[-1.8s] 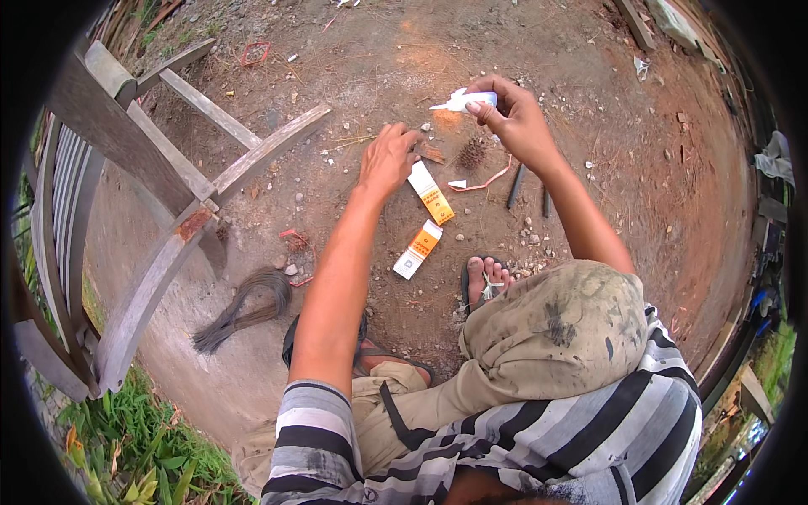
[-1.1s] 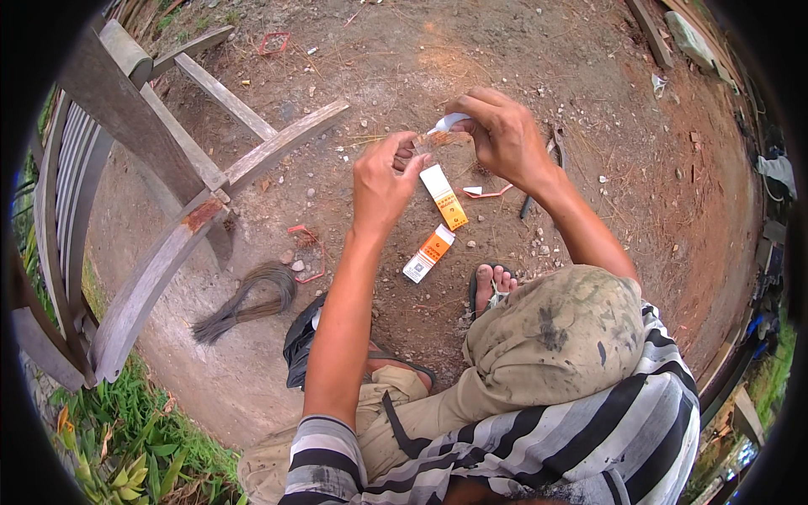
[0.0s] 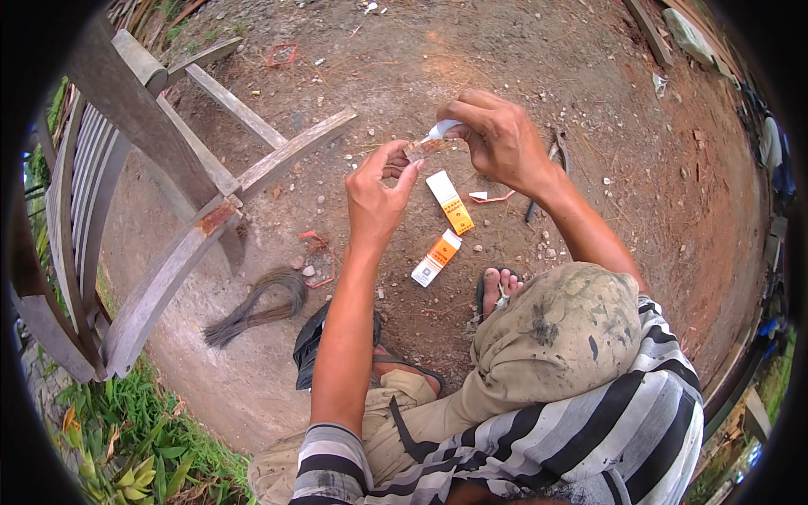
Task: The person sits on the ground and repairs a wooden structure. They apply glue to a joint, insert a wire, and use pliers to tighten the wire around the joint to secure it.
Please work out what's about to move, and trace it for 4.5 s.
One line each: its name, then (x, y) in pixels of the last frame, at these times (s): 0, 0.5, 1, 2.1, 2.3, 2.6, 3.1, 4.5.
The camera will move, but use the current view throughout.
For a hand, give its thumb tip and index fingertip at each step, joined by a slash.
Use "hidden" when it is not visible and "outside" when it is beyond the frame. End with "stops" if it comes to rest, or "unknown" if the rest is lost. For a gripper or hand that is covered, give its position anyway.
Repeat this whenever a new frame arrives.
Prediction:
small white glue bottle: (444, 128) (444, 129) (418, 135) (471, 82) (464, 80) (465, 81) (467, 80) (480, 72)
small brown wood chip: (423, 148) (406, 148) (388, 152) (353, 168) (347, 172) (348, 175) (347, 174) (293, 183)
left hand: (417, 164)/(405, 144) (404, 166)/(388, 146) (391, 171)/(372, 152) (352, 184)/(332, 174) (347, 188)/(327, 179) (346, 192)/(328, 183) (346, 191)/(326, 180) (299, 204)/(301, 207)
right hand: (462, 131)/(447, 119) (461, 129)/(447, 118) (436, 135)/(425, 124) (469, 86)/(475, 77) (461, 86)/(469, 76) (461, 88)/(468, 76) (463, 88)/(471, 73) (308, 191)/(304, 180)

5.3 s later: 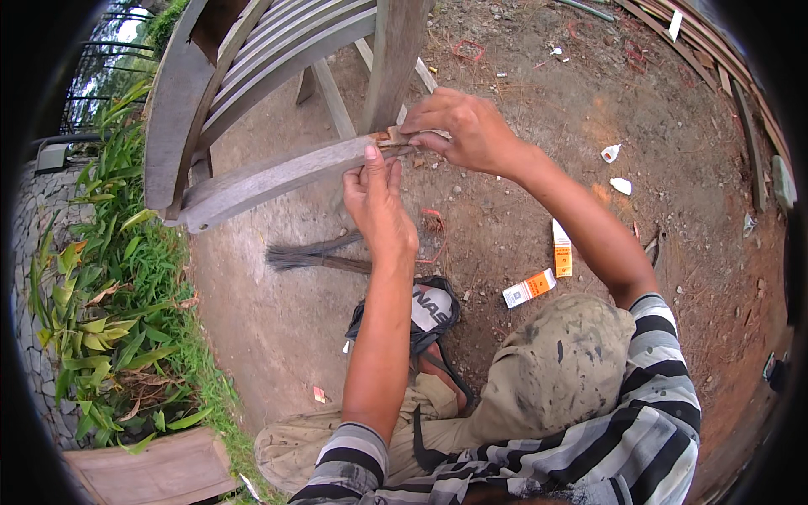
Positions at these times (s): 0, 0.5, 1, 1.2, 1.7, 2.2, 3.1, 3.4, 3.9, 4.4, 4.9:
small brown wood chip: (398, 136) (384, 51) (397, 48) (397, 51) (399, 18) (408, 22) (366, 44) (365, 31) (402, 24) (405, 32) (415, 41)
left hand: (369, 149)/(371, 150) (352, 52)/(354, 72) (372, 52)/(362, 70) (368, 51)/(358, 66) (351, 41)/(352, 52) (348, 43)/(350, 50) (343, 41)/(345, 60) (342, 40)/(346, 64) (365, 42)/(351, 57) (365, 48)/(350, 62) (363, 55)/(349, 72)
right hand: (421, 141)/(410, 129) (406, 52)/(391, 39) (405, 46)/(397, 23) (394, 51)/(384, 19) (414, 78)/(373, 15) (416, 64)/(377, 33) (360, 46)/(375, 23) (379, 46)/(374, 28) (387, 41)/(384, 28) (410, 11)/(402, 14) (375, 41)/(397, 67)

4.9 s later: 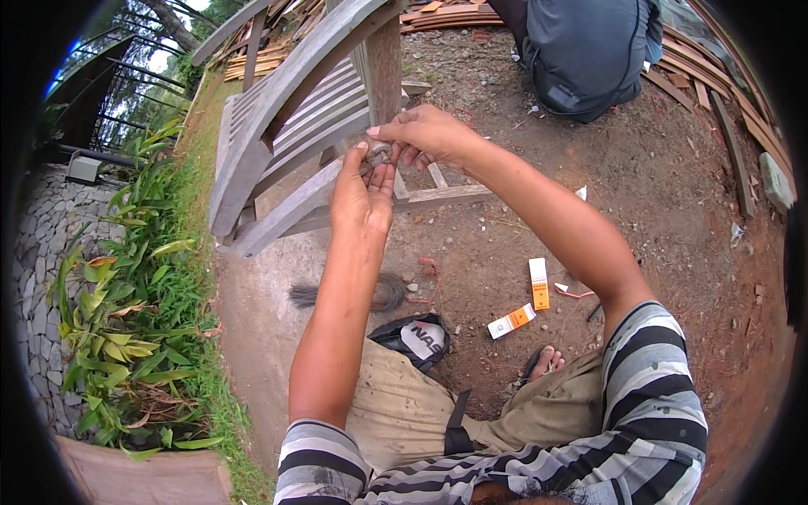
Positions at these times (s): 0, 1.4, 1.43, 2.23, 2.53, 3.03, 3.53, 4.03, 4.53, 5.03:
small brown wood chip: (376, 149) (382, 153) (379, 154) (386, 153) (397, 198) stops
left hand: (362, 141)/(356, 150) (365, 143)/(366, 149) (365, 143)/(366, 149) (330, 172)/(343, 177) (327, 175)/(339, 181) (344, 187)/(350, 195) (353, 200)/(355, 205) (355, 209)/(356, 212) (322, 243)/(335, 250) (396, 327)/(376, 279)
right hand: (369, 132)/(387, 148) (368, 141)/(382, 154) (368, 141)/(383, 155) (379, 142)/(397, 156) (383, 135)/(406, 157) (429, 124)/(440, 147) (429, 151)/(439, 169) (430, 158)/(441, 176) (386, 221)/(393, 213) (431, 334)/(422, 326)

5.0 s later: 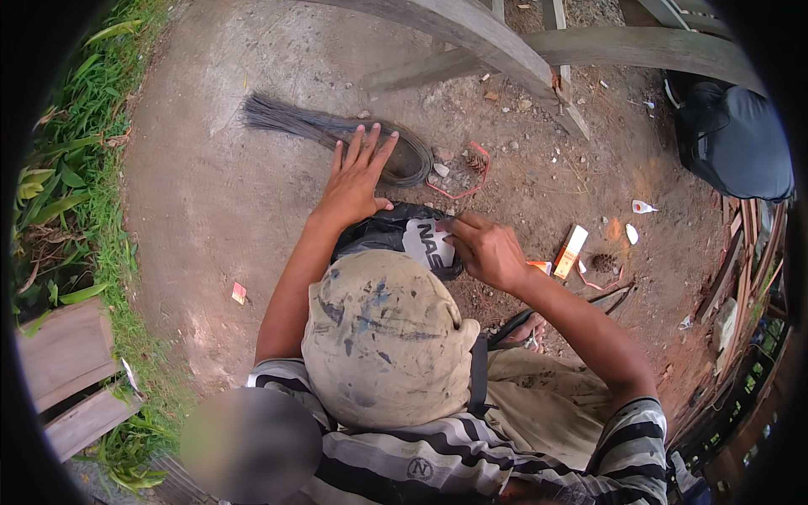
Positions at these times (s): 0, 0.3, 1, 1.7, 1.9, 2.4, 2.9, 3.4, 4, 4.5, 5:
looped bundle of grey wire: (338, 134) (338, 134) (370, 147) (378, 147) (378, 148) (377, 146) (372, 145) (367, 144) (344, 141) (266, 159) (225, 192)
thin wire strands: hidden hidden hidden hidden hidden hidden hidden hidden hidden (669, 378) (344, 188)
right hand: (452, 248)/(441, 230) (435, 181)/(423, 172) (427, 171)/(420, 170) (417, 174)/(418, 170) (416, 168)/(417, 164) (419, 173)/(417, 171) (411, 167)/(412, 166) (443, 184)/(442, 181) (660, 349)/(661, 364) (711, 435)/(705, 434) (378, 200)/(384, 212)

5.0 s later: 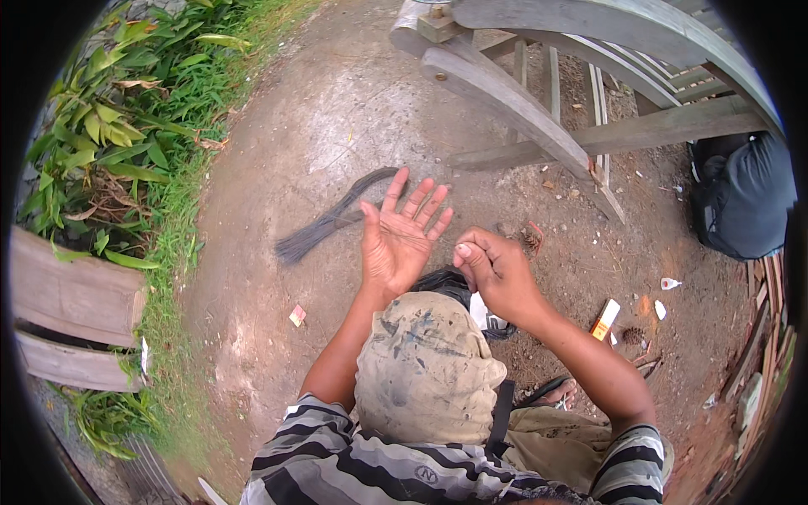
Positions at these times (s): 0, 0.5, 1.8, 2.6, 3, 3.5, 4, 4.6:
thin wire strands: (436, 234) (406, 201) (538, 260) (645, 304) (639, 306) (631, 332) (621, 336) (613, 319)
left hand: (369, 204)/(416, 178) (404, 195)/(418, 193) (516, 250)/(498, 262) (609, 268)/(612, 274) (620, 260)/(625, 262) (605, 325)/(602, 322) (608, 307)/(617, 312) (607, 296)/(601, 295)
right hand: (459, 246)/(461, 258) (484, 285)/(481, 299) (575, 289)/(584, 282) (663, 343)/(670, 354) (646, 367)/(653, 360) (655, 353)/(661, 351) (622, 379)/(630, 375) (623, 366)/(632, 364)

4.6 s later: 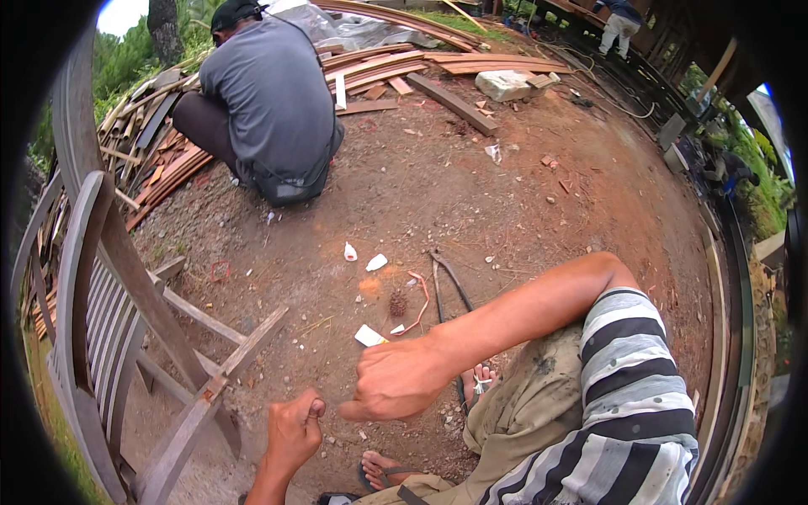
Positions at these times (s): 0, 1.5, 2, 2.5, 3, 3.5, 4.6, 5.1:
thin wire strands: (331, 408) (331, 336) (316, 369) (342, 385) (348, 396) (342, 332) (314, 363) (325, 383)
left hand: (317, 401)/(315, 408) (313, 375)/(310, 390) (297, 389)/(295, 389) (309, 385)/(306, 393) (317, 391)/(317, 401) (332, 390)/(332, 401) (303, 388)/(302, 392) (290, 396)/(290, 395)
right hand: (377, 402)/(377, 390) (378, 307)/(375, 305) (362, 347)/(366, 343) (391, 350)/(383, 353) (389, 376)/(385, 377) (374, 308)/(369, 306) (342, 349)/(339, 345) (381, 363)/(370, 368)

